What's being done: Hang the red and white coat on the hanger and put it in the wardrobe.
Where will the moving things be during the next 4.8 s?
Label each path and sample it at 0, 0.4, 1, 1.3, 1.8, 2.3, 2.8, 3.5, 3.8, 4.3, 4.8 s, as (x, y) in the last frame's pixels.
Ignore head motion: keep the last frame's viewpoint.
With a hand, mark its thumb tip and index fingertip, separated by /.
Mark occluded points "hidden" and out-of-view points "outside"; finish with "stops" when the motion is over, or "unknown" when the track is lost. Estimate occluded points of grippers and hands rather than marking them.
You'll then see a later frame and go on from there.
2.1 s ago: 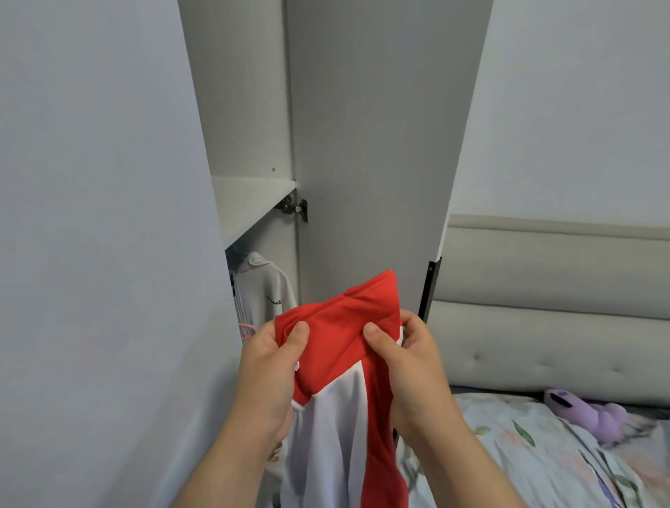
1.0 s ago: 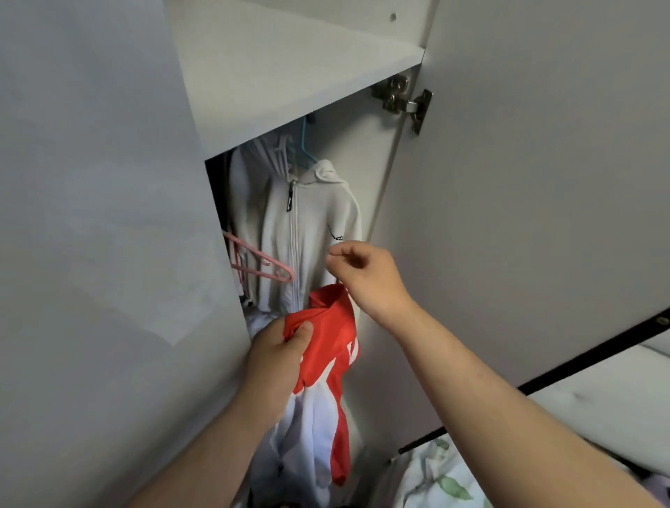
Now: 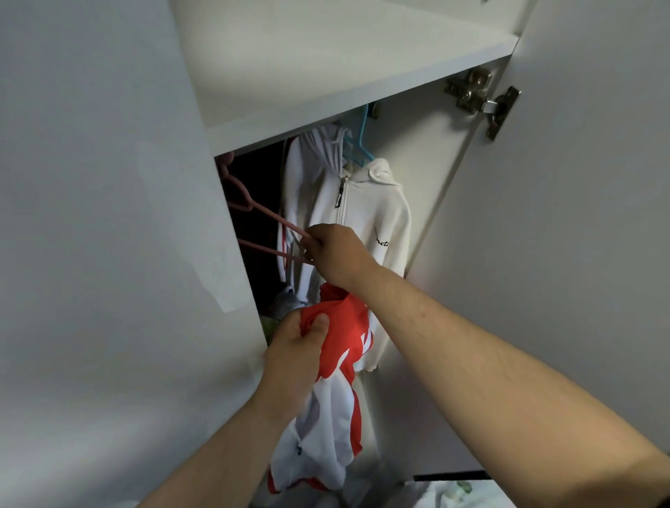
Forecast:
red and white zip-up coat: (330, 388) (332, 384) (343, 423) (334, 442) outside outside outside outside outside outside outside
pink plastic hanger: (254, 209) (302, 202) (334, 284) (331, 325) (318, 438) outside hidden outside outside outside outside
left hand: (319, 309)/(318, 304) (321, 303)/(320, 297) (339, 355)/(342, 348) (330, 405)/(343, 388) (332, 473)/(344, 450) outside unknown
right hand: (308, 239)/(312, 255) (363, 248)/(361, 261) (350, 380)/(347, 376) (348, 400)/(342, 407) (348, 469)/(349, 484) outside unknown

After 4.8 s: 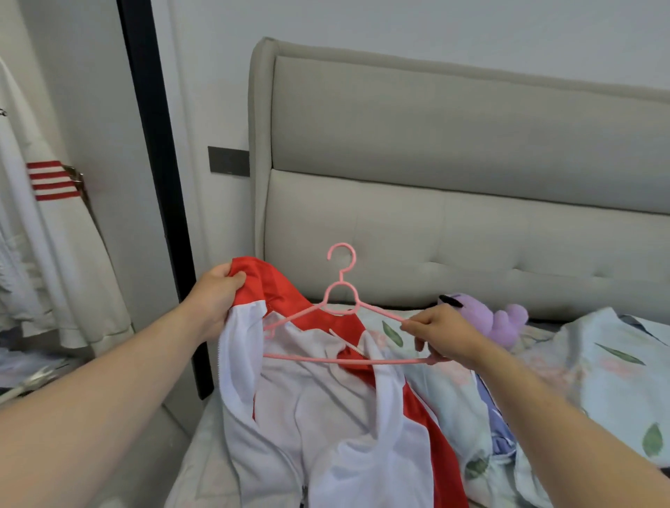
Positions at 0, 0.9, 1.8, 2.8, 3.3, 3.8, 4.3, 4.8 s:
red and white zip-up coat: (335, 408) (336, 424) (342, 417) (361, 383) (364, 394) (346, 395) (342, 392) (354, 411)
pink plastic hanger: (340, 314) (310, 346) (306, 345) (367, 257) (360, 289) (353, 291) stops
left hand: (242, 276)/(255, 269) (316, 391)/(317, 388) (314, 385)/(328, 375) (311, 269)/(296, 277) (268, 314)/(267, 313) (288, 321)/(294, 326) (250, 301)/(253, 289) (336, 488)/(321, 472)
right hand: (404, 327)/(410, 344) (367, 344)/(372, 352) (355, 330)/(353, 341) (421, 280)/(433, 292) (417, 308)/(426, 308) (350, 361)/(355, 344) (354, 362)/(356, 349) (358, 443)/(347, 441)

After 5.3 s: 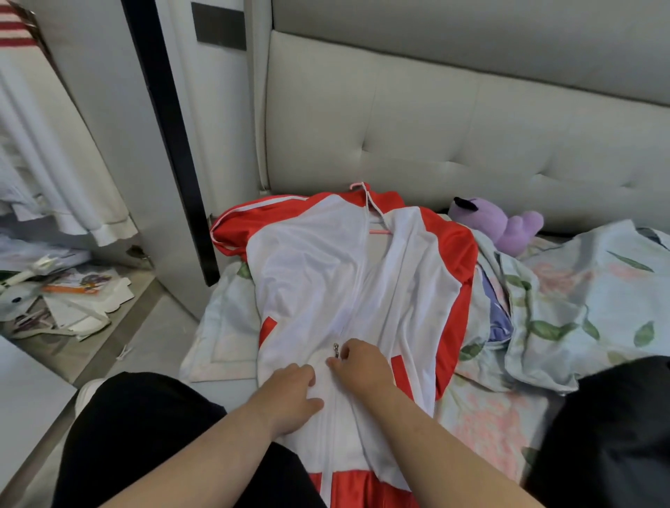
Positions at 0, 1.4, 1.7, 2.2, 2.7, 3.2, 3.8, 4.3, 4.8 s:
red and white zip-up coat: (356, 325) (351, 319) (349, 318) (354, 304) (351, 318) (357, 313) (364, 316) (362, 312) (356, 307)
left hand: (322, 395)/(313, 380) (339, 384)/(319, 378) (349, 371)/(331, 365) (354, 328)/(343, 328) (345, 369)/(334, 367) (360, 296)/(352, 291) (361, 309)/(354, 305) (368, 293)/(349, 291) (371, 277)/(343, 233)
right hand: (330, 357)/(341, 361) (368, 306)/(362, 315) (366, 314)/(363, 324) (361, 320)/(357, 319) (367, 297)/(361, 300) (373, 287)/(368, 291) (378, 275)/(375, 277) (382, 253)/(378, 254) (376, 259)/(373, 261)

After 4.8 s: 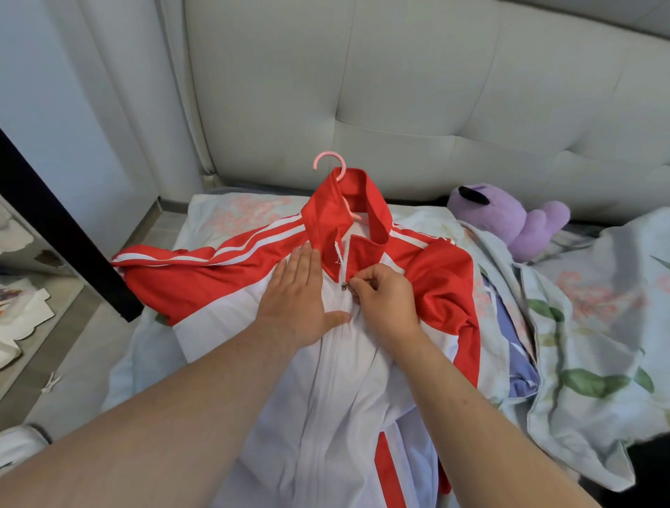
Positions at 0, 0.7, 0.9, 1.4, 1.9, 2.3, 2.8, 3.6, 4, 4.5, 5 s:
red and white zip-up coat: (330, 356) (332, 343) (323, 355) (323, 355) (321, 368) (358, 382) (336, 343) (425, 372) (333, 363) (319, 351) (334, 385)
left hand: (350, 307)/(311, 244) (346, 311)/(310, 252) (342, 310)/(308, 252) (417, 409)/(416, 334) (423, 435)/(409, 351) (432, 385)/(397, 362) (463, 396)/(477, 327) (522, 319)/(512, 347) (431, 365)/(451, 375) (393, 377)/(402, 369) outside
right hand: (357, 281)/(352, 286) (372, 245)/(367, 229) (509, 278)/(497, 266) (494, 383)/(496, 377) (454, 418)/(453, 416) (644, 380)/(647, 367) (555, 430)/(546, 413) outside (443, 415)/(446, 358) (429, 399)/(423, 370) (425, 441)/(426, 396)

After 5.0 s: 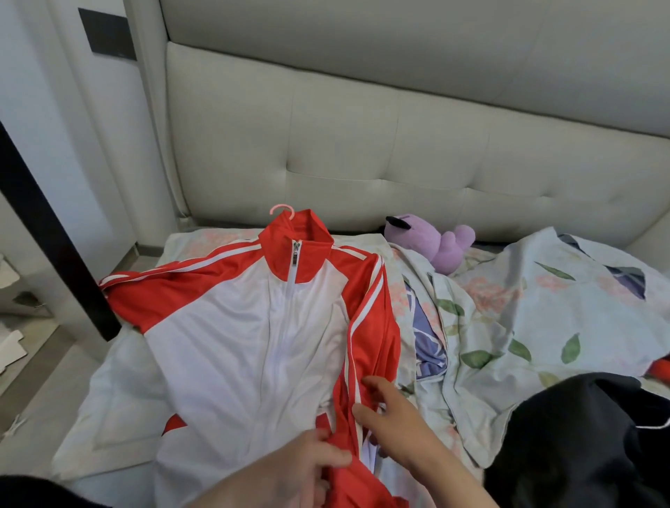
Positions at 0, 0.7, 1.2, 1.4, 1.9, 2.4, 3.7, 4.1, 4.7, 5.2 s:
red and white zip-up coat: (277, 361) (275, 378) (288, 351) (273, 350) (249, 374) (253, 386) (246, 410) (270, 346) (281, 336) (164, 289)
pink plastic hanger: (286, 212) (286, 212) (286, 212) (286, 212) (286, 212) (286, 212) (286, 212) (286, 212) (266, 224) (185, 122)
left hand: (349, 495)/(368, 458) (134, 322)/(125, 294) (126, 322)/(129, 323) (124, 308)/(117, 317) (91, 304)/(115, 310) (109, 385)/(112, 382) (165, 380)/(166, 347) (235, 280)/(233, 266) (245, 276)/(232, 286) (56, 163)/(71, 174)
right hand: (354, 406)/(358, 376) (285, 363)/(284, 335) (159, 349)/(158, 327) (146, 344)/(140, 349) (104, 345)/(105, 355) (117, 344)/(121, 365) (236, 372)/(233, 356) (313, 273)/(314, 257) (328, 260)/(332, 265) (237, 175)/(242, 158)

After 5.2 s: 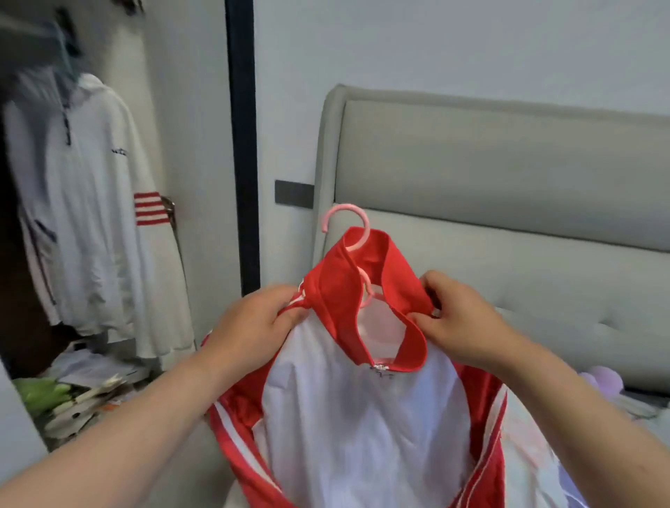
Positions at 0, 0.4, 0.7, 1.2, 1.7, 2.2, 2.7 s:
red and white zip-up coat: (361, 403) (183, 300) hidden hidden outside (44, 145) outside
pink plastic hanger: (359, 267) (201, 86) outside outside (10, 54) (99, 95) outside
left hand: (305, 304)/(306, 309) (26, 157)/(46, 114) unknown
right hand: (407, 316)/(415, 306) (254, 123)/(320, 161) outside outside (37, 79)/(99, 113) (90, 89)/(140, 113) (96, 13)/(125, 23)

